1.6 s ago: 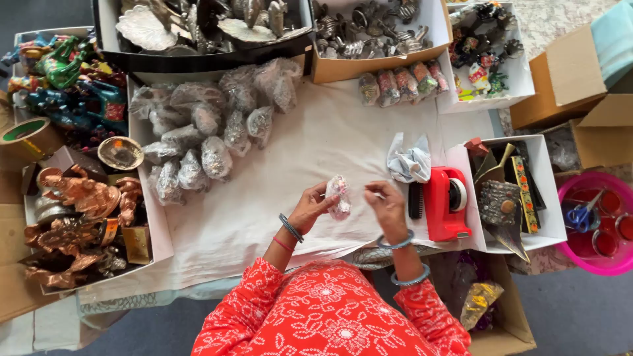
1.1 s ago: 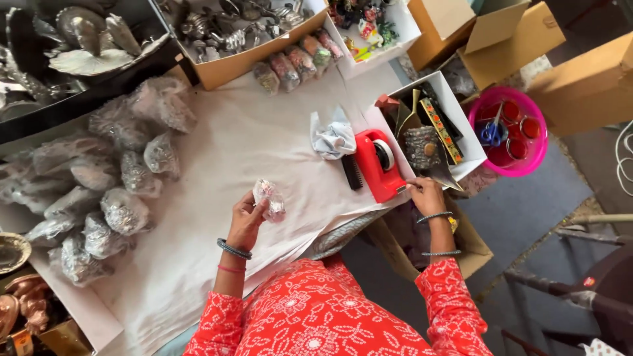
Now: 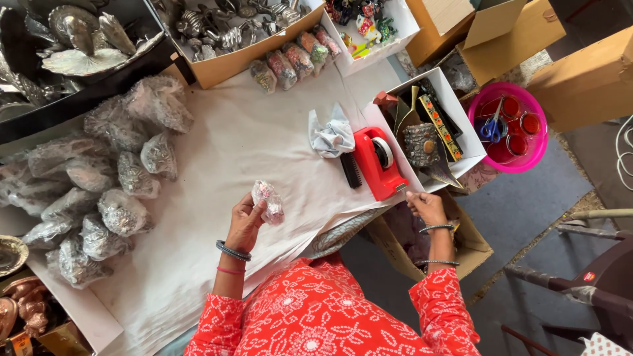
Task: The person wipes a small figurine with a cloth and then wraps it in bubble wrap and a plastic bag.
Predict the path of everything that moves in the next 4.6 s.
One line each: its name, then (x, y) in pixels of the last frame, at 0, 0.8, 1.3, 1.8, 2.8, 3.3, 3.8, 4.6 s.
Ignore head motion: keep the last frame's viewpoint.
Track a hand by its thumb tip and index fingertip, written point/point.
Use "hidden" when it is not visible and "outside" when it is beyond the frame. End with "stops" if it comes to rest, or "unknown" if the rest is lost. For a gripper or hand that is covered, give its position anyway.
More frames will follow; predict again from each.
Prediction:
small colorful figurine in bubble wrap: (267, 202) (266, 206) (268, 209) (273, 210) (278, 215) (275, 216) (274, 210) (287, 203)
left hand: (262, 201)/(268, 193) (264, 206)/(268, 194) (269, 211)/(270, 197) (276, 212)/(273, 198) (275, 213)/(282, 200) (262, 208)/(280, 203) (246, 193)/(275, 195) (272, 208)/(275, 190)
right hand: (408, 194)/(407, 198) (345, 202)/(347, 201) (279, 215)/(288, 213) (276, 207)/(287, 206) (292, 208)/(292, 198) (299, 190)/(299, 184) (281, 211)/(272, 199) (300, 190)/(282, 187)

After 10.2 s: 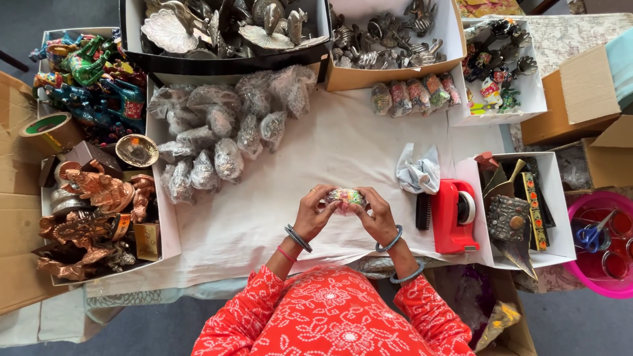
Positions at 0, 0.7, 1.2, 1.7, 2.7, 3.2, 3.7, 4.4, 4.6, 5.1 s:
small colorful figurine in bubble wrap: (346, 199) (346, 196) (345, 197) (340, 203) (342, 181) (349, 166) (354, 141) (363, 92) (363, 91) (360, 87)
left hand: (341, 203)/(339, 189) (346, 201)/(341, 188) (345, 203)/(340, 195) (332, 193)/(345, 188) (335, 185)/(335, 175) (316, 177)/(321, 171) (300, 194)/(288, 178) stops
right hand: (348, 206)/(353, 191) (352, 208)/(358, 186) (351, 210)/(356, 188) (353, 215)/(351, 193) (335, 195)/(344, 174) (351, 175)/(352, 162) (365, 144)/(362, 135) (361, 102)/(372, 95) (364, 99)/(372, 96) (361, 107)/(368, 100)

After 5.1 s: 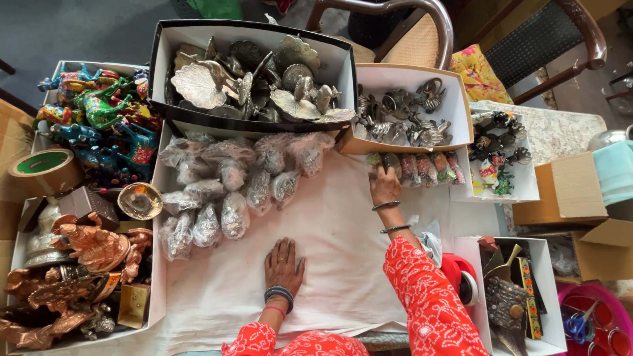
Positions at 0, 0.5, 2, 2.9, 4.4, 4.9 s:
white, red and yellow animal figurine: (489, 174) (489, 174) (489, 174) (489, 174) (483, 170) (474, 169)
left hand: (303, 260)/(291, 240) (302, 260)/(291, 240) (303, 258)/(292, 238) (300, 253)/(288, 235) (325, 273)/(317, 255) (328, 273)/(319, 255)
right hand: (370, 175)/(378, 169) (372, 173)/(379, 172) (372, 175)/(377, 181) (384, 274)/(384, 273) (473, 177)/(488, 170) (467, 176)/(481, 168)

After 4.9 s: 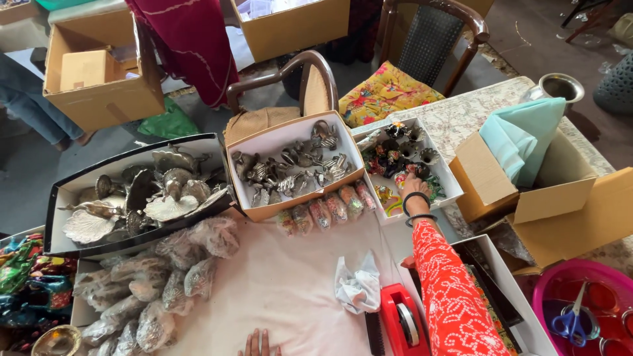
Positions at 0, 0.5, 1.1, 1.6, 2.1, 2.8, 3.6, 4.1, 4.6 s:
white, red and yellow animal figurine: (403, 180) (398, 179) (316, 274) (277, 321) (261, 316) (247, 333) (230, 327) (241, 331) (236, 338)
pale grey wiping cloth: (357, 285) (357, 285) (357, 285) (357, 285) (351, 275) (245, 324) (247, 354) (252, 342) outside
left hand: (279, 338)/(263, 323) (275, 342)/(261, 326) (274, 309)/(271, 292) (268, 325)/(274, 308) (248, 324)/(251, 313) (254, 339)/(245, 317) (227, 335)/(223, 318) (232, 342)/(238, 320) (244, 350)/(227, 324)
right hand: (399, 189)/(411, 176) (407, 175)/(404, 179) (334, 268)/(326, 270) (293, 313)/(287, 319) (350, 293)/(348, 260) (265, 325)/(258, 309) (271, 352)/(254, 341) (258, 332)/(259, 319) (261, 351)/(257, 337)

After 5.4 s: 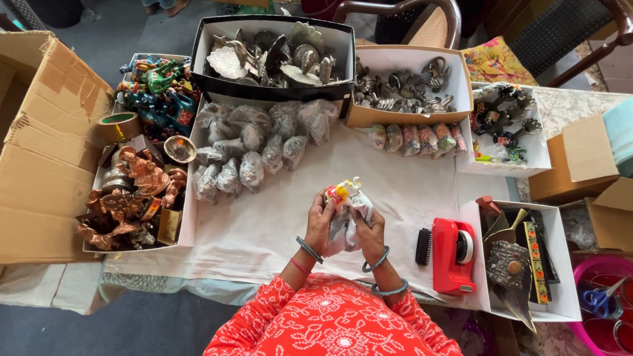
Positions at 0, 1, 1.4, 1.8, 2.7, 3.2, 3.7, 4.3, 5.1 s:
white, red and yellow animal figurine: (341, 192) (334, 194) (344, 204) (339, 201) (332, 233) (343, 204) (335, 225) (339, 220) (348, 207)
pale grey wiping cloth: (350, 220) (348, 233) (361, 196) (359, 210) (328, 203) (319, 218) (339, 198) (350, 226) (370, 227)
left hand: (331, 199)/(333, 188) (334, 204)/(322, 183) (346, 215)/(341, 191) (331, 203)/(334, 194) (322, 210)/(334, 213) (321, 210)/(337, 210) (329, 207)/(342, 210) (327, 202)/(344, 223) (332, 203)/(346, 206)
right hand: (352, 210)/(350, 206) (356, 231)/(356, 211) (367, 199)/(364, 200) (355, 212)/(363, 207) (329, 195)/(331, 198) (325, 228)/(325, 218) (348, 195)/(341, 188) (334, 234)/(341, 209) (379, 205)/(378, 202)

